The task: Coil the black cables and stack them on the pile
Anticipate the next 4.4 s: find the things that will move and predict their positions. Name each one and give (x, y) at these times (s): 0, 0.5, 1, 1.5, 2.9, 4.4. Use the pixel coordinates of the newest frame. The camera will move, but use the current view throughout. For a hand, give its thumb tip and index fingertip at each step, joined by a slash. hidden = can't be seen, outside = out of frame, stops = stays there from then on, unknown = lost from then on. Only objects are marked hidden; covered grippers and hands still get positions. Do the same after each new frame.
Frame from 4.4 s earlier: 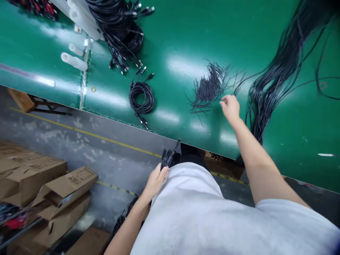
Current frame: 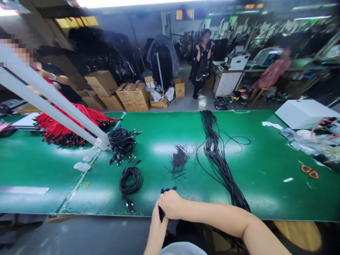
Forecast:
black cable: (163, 205) (162, 230) (160, 200) (162, 195) (179, 193) (148, 193)
left hand: (164, 211)/(165, 203) (160, 214)/(161, 219) (161, 209)/(161, 208) (172, 216)/(174, 210) (166, 187)/(170, 196) (139, 200)/(140, 195)
right hand: (163, 208)/(163, 206) (159, 219)/(160, 215) (162, 213)/(163, 210) (174, 191)/(174, 193) (190, 192)/(191, 192) (155, 189)/(155, 187)

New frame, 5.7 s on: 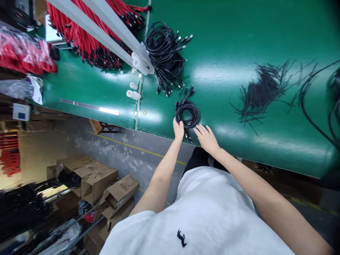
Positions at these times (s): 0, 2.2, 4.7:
black cable: (188, 114) (188, 115) (190, 121)
left hand: (181, 120)/(178, 115) (183, 116)/(178, 114) (209, 197)/(207, 194)
right hand: (200, 136)/(194, 129) (238, 173)/(235, 170) (271, 189)/(266, 177)

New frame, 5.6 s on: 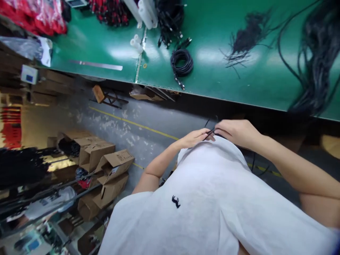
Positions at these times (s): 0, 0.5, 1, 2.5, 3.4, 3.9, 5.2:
black cable: (210, 132) (199, 129) (200, 124) (206, 134) (224, 132) (191, 121) (220, 126)
left hand: (208, 133)/(210, 133) (190, 118)/(194, 127) (206, 124)/(209, 127) (189, 116)/(194, 133) (229, 138)/(227, 147) (168, 104)/(176, 119) (221, 129)/(216, 136)
right hand: (217, 132)/(216, 133) (228, 110)/(222, 113) (216, 138)/(215, 138) (245, 114)/(236, 117) (238, 134)/(236, 139) (291, 117)/(292, 121) (240, 106)/(239, 116)

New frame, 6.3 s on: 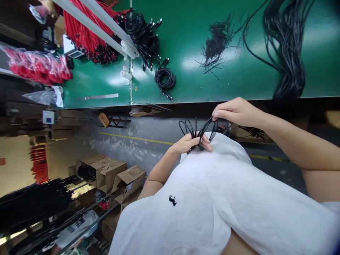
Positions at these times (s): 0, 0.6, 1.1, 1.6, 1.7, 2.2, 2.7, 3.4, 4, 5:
black cable: (198, 131) (177, 129) (175, 129) (195, 136) (197, 141) (190, 143) (177, 131) (174, 115) (178, 103) (174, 90)
left hand: (202, 139)/(205, 141) (157, 123)/(162, 118) (185, 128)/(190, 125) (195, 144)/(197, 150) (195, 153)/(198, 157) (178, 135)/(188, 143) (165, 124)/(169, 132) (164, 109)/(170, 115) (168, 93)/(174, 102) (164, 86)/(175, 97)
right hand: (214, 114)/(214, 120) (244, 112)/(246, 117) (222, 145)/(226, 144) (202, 135)/(190, 122) (197, 137)/(188, 136) (193, 130)/(191, 132) (179, 124)/(185, 123) (174, 110)/(169, 102) (177, 88)/(176, 92) (177, 94)/(174, 86)

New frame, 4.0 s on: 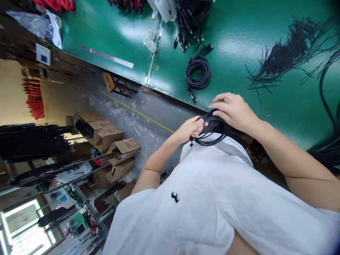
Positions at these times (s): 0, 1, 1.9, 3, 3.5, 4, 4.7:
black cable: (209, 130) (215, 120) (227, 125) (248, 101) (228, 109) (216, 123) (232, 87)
left hand: (205, 117)/(205, 124) (206, 115)/(209, 123) (223, 127)/(221, 128) (238, 103)/(234, 99) (227, 109)/(230, 106) (230, 112)/(225, 115) (224, 98)/(221, 87)
right hand: (216, 112)/(211, 111) (214, 121)/(214, 108) (230, 125)/(224, 123) (240, 100)/(237, 104) (228, 112)/(224, 113) (227, 111)/(227, 114) (230, 89)/(226, 95)

